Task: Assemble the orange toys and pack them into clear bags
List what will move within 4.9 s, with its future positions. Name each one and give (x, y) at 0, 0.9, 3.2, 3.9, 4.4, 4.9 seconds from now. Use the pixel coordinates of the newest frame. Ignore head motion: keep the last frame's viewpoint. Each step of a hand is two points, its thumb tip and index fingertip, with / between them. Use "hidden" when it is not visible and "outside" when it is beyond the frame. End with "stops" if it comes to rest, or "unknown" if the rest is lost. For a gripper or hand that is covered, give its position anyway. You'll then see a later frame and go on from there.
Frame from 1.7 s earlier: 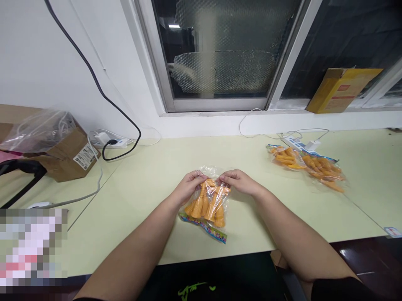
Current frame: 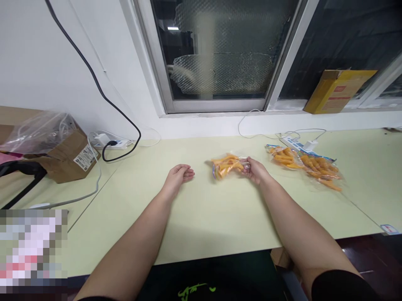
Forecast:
clear bag of orange toys: (229, 166) (248, 149) stops
left hand: (188, 167)/(189, 168) (199, 178)/(199, 176) (177, 250)/(184, 247) unknown
right hand: (246, 157)/(242, 161) (233, 166)/(233, 166) (292, 291)/(284, 283) unknown

